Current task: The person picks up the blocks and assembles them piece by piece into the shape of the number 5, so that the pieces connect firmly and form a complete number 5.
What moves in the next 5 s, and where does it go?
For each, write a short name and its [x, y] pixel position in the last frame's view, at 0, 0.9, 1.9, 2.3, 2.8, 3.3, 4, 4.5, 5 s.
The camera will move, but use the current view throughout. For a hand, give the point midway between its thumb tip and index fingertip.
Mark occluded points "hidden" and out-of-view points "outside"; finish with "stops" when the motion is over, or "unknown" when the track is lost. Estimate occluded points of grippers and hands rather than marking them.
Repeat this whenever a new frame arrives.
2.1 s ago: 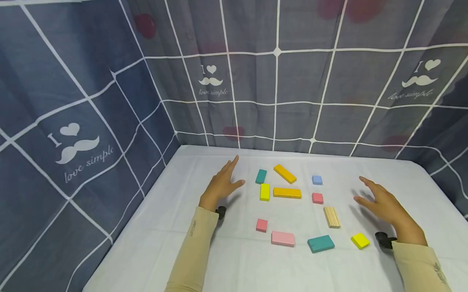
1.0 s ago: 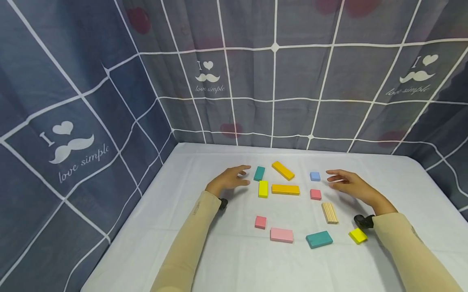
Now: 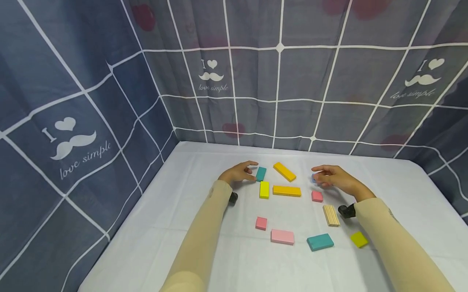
left hand: [256, 173] [258, 174] [258, 174] [259, 175] [259, 175] [258, 174] [259, 174] [264, 174] [266, 175]
right hand: [314, 175] [298, 170] [292, 178] [294, 177] [298, 175] stops

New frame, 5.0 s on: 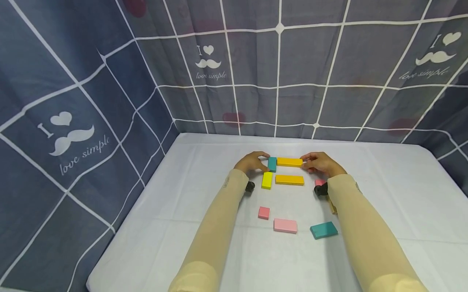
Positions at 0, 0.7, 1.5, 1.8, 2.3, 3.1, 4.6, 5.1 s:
light blue square block: hidden hidden [326, 167] [326, 167] [327, 167] [322, 165] [310, 163] [307, 163]
right hand: [302, 163] [301, 163] [319, 150] [328, 157] [334, 166] [329, 166] [315, 165] [312, 164]

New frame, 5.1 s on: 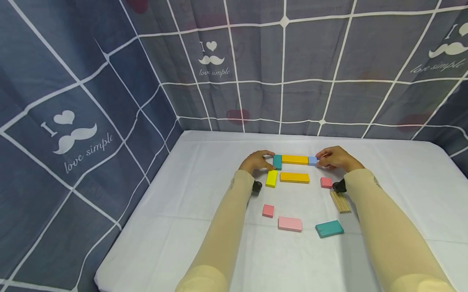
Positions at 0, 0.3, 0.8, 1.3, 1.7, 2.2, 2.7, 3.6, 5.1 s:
left hand: [274, 163] [274, 163] [274, 162] [274, 160] [272, 159] [268, 165] [267, 176] [268, 179] [271, 177]
right hand: [318, 162] [317, 162] [317, 161] [317, 156] [313, 151] [306, 157] [305, 167] [305, 179] [307, 180]

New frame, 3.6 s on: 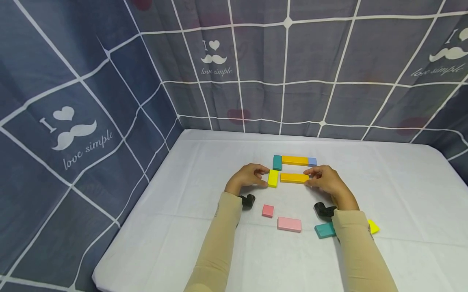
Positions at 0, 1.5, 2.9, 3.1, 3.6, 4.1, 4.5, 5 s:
right hand: [305, 180] [308, 181] [309, 176] [316, 173] [335, 180] [338, 185] [333, 184] [329, 184]

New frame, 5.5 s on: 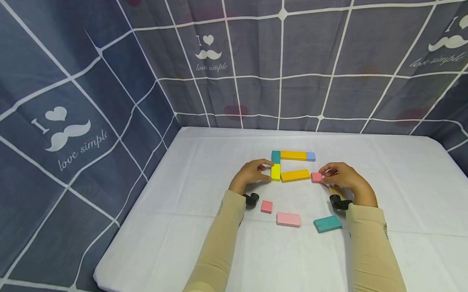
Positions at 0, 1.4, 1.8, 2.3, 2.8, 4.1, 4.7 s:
natural wood striped block: [335, 192] [335, 192] [335, 192] [335, 192] [338, 197] [325, 194] [319, 193]
right hand: [324, 178] [322, 156] [323, 162] [336, 185] [344, 194] [331, 196] [325, 195]

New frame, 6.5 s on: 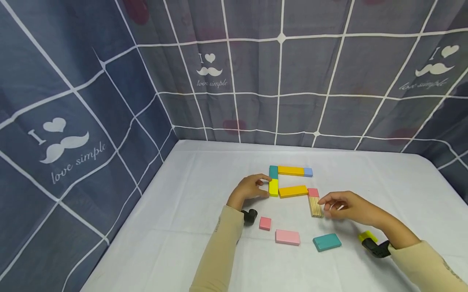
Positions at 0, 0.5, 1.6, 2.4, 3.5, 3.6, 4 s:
teal rectangular block: [327, 242] [327, 242] [325, 236] [317, 225] [314, 224] stops
right hand: [324, 212] [329, 217] [326, 240] [317, 229] [314, 226] [314, 226] [313, 220]

